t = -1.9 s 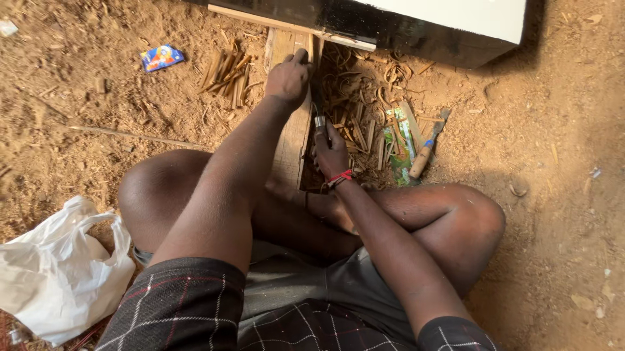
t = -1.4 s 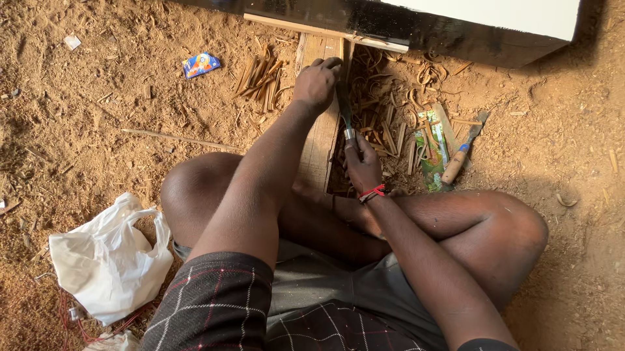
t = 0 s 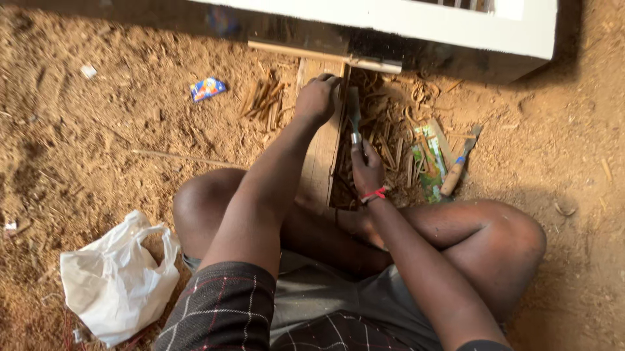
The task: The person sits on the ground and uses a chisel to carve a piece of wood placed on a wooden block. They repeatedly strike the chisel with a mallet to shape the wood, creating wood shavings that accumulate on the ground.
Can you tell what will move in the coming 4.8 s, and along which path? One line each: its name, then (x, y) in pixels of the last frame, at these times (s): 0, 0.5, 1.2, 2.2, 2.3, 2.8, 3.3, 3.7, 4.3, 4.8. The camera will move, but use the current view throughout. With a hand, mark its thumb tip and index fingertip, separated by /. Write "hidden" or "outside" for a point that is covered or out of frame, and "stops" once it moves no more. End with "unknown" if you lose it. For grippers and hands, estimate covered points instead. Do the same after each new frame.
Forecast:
chisel with dark handle and teal neck: (355, 137) (371, 127) (377, 125) (354, 137) (354, 137) (356, 139) (347, 141) stops
small thin wooden stick: (342, 80) (344, 74) (336, 67) (339, 74) (340, 75) (340, 73) (339, 75) (339, 74) (343, 73) (341, 69)
left hand: (328, 89)/(340, 78) (334, 60)/(337, 70) (335, 60)/(333, 61) (334, 85)/(339, 83) (337, 86)/(337, 88) (329, 88)/(340, 86) (331, 89)/(338, 90) (334, 89)/(335, 93) (340, 95)/(342, 94) (379, 133)/(363, 137)
right hand: (354, 147)/(356, 137) (372, 144)/(380, 133) (364, 141)/(369, 144) (351, 151)/(352, 151) (351, 152)/(352, 150) (352, 154)/(352, 153) (348, 156)/(356, 138) (348, 155)/(356, 137) (348, 150)/(355, 136) (349, 147)/(348, 157)

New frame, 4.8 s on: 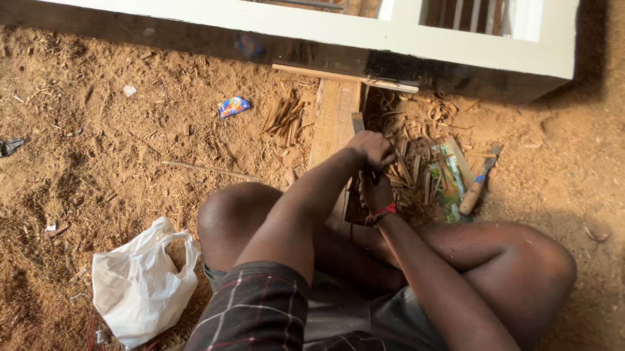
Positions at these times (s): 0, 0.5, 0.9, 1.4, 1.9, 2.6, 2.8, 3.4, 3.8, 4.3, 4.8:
chisel with dark handle and teal neck: (364, 161) (366, 158) (372, 157) (368, 150) (366, 152) (356, 130) (359, 126) (369, 130) (374, 133) (367, 141) (359, 156)
small thin wooden stick: (358, 98) (357, 95) (357, 95) (357, 95) (357, 95) (348, 96) (346, 105) (359, 108) (347, 103) (347, 109) (382, 121)
left hand: (393, 157)/(377, 159) (391, 155)/(380, 154) (395, 151)/(383, 147) (395, 143)/(380, 137) (392, 142)/(379, 143) (348, 103)/(346, 87) (333, 121)/(344, 112) (354, 148)/(352, 149) (350, 119)/(338, 107) (335, 109)/(334, 106) (361, 105)/(365, 106)
right hand: (362, 170)/(361, 180) (364, 168)/(363, 174) (367, 168)/(366, 169) (366, 158)/(368, 151) (358, 163)/(359, 162) (353, 138)/(355, 126) (361, 135)/(359, 123) (371, 138)/(365, 131) (370, 145)/(376, 131) (363, 154)/(371, 135) (355, 169)/(360, 151)

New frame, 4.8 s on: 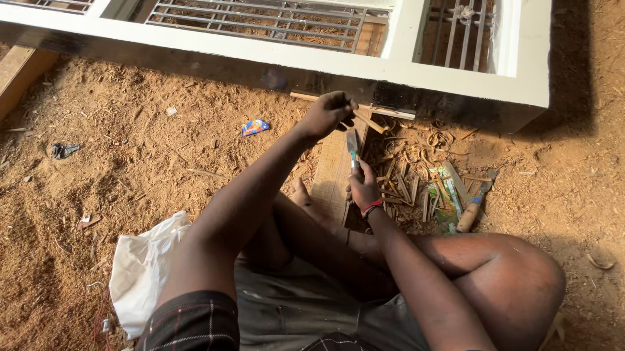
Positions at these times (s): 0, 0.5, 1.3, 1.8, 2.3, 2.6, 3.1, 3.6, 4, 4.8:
chisel with dark handle and teal neck: (354, 163) (348, 176) (353, 163) (353, 163) (353, 163) (352, 153) (349, 152) (354, 148) (351, 154) (364, 143)
small thin wooden stick: (367, 121) (376, 115) (371, 144) (362, 143) (365, 126) (371, 116) (374, 110) (369, 99) (357, 93) (369, 102)
left hand: (350, 107)/(353, 110) (360, 105)/(366, 108) (362, 126)/(365, 132) (347, 127)/(351, 133) (348, 110)/(350, 112) (352, 109)/(356, 110) (353, 106)/(356, 104) (348, 96)/(350, 97) (343, 86)/(351, 86) (350, 100)/(352, 101)
right hand: (350, 174)/(357, 160) (351, 188)/(353, 171) (382, 155)/(378, 157) (371, 160)/(377, 165) (344, 173)/(354, 161) (330, 186)/(335, 170) (350, 169)/(355, 174) (356, 168)/(359, 173) (356, 172)/(361, 175) (368, 160)/(369, 168)

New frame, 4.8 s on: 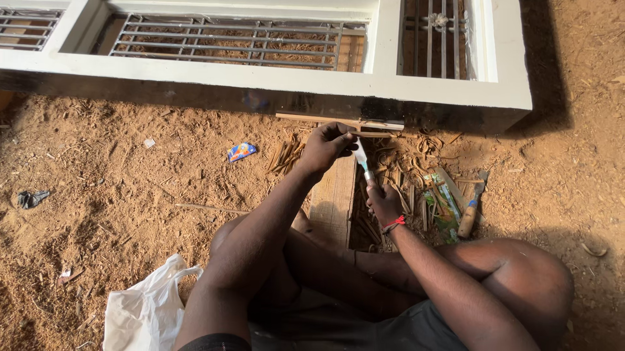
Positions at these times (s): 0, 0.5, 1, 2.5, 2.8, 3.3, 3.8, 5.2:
chisel with dark handle and teal neck: (368, 175) (371, 174) (364, 171) (354, 190) stops
small thin wooden stick: (370, 135) (348, 142) (341, 146) (346, 141) stops
left hand: (350, 134)/(352, 134) (342, 148)/(348, 146) (343, 147)/(342, 152) (340, 154)/(348, 152) (339, 153)/(348, 151) (348, 149)/(344, 158) (339, 152)/(349, 152) (346, 158)/(347, 158)
right hand: (369, 186)/(372, 194) (373, 187)/(374, 196) (364, 191)/(365, 191) (358, 204)/(363, 213) (359, 201)/(359, 209) (358, 203)/(364, 186) (364, 207)/(371, 204) (362, 202)/(366, 187)

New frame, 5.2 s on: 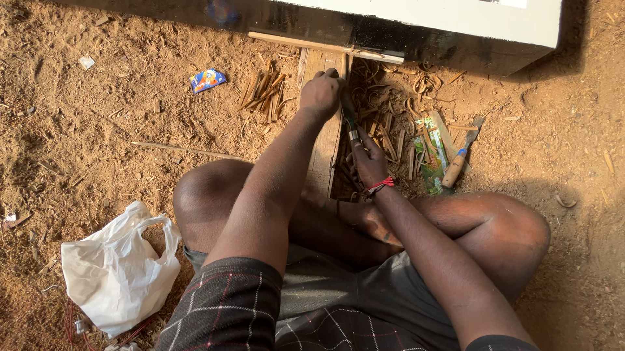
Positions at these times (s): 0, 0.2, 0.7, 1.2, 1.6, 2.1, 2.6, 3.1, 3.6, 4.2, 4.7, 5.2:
chisel with dark handle and teal neck: (353, 133) (351, 130) (351, 126) (345, 123) (345, 121) (342, 121) (350, 124) (349, 119) (339, 116) (328, 107) (327, 107) (375, 95)
small thin wooden stick: (343, 72) (343, 74) (346, 69) (344, 71) (345, 69) (343, 68) (350, 71) (347, 74) (335, 69) (330, 70) (330, 70) (347, 73)
left hand: (340, 91)/(341, 91) (344, 85)/(339, 90) (336, 90)/(341, 86) (335, 94)/(343, 87) (338, 104)/(345, 78) (341, 107)/(343, 82) (353, 95)/(352, 91) (346, 93)/(347, 90) (333, 93)/(334, 85) (326, 85)/(319, 78) (320, 91)/(324, 71) (321, 91)/(322, 83)
right hand: (355, 144)/(361, 127) (353, 141)/(359, 125) (352, 135)/(359, 122) (347, 131)/(351, 121) (344, 127)/(344, 121) (344, 126)/(341, 122) (351, 128)/(351, 124) (354, 124)/(350, 119) (340, 124)/(342, 118) (328, 111)/(334, 105) (326, 107)/(332, 97) (368, 108)/(385, 88)

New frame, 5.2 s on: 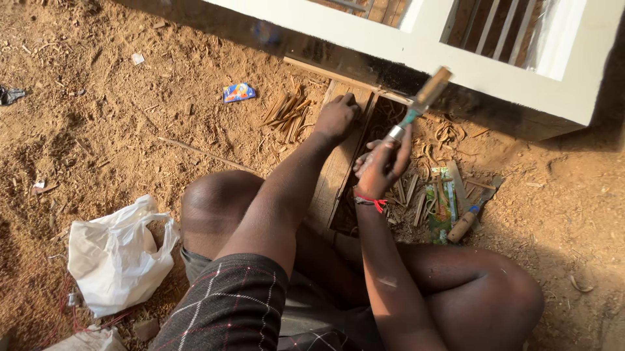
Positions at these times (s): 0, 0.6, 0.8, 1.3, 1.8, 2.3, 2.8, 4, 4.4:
chisel with dark handle and teal neck: (398, 130) (436, 151) (412, 148) (387, 144) (383, 145) (378, 151) (382, 158) (394, 156) (392, 152)
small thin wooden stick: (378, 104) (401, 112) (400, 114) (397, 109) (382, 104) (386, 122) (380, 115) hidden hidden
left hand: (351, 117)/(354, 110) (375, 107)/(383, 103) (374, 112)/(382, 106) (376, 107)/(378, 104) (369, 110)/(373, 107) (366, 127)/(364, 124) (375, 112)/(370, 113) (376, 120)/(375, 122) (373, 120)/(375, 119)
right hand: (390, 140)/(411, 125) (426, 159)/(441, 145) (404, 155)/(408, 143) (381, 152)/(382, 136) (375, 153)/(381, 140) (377, 151)/(372, 143) (372, 171)/(377, 159) (380, 170)/(391, 155) (378, 169)/(397, 150)

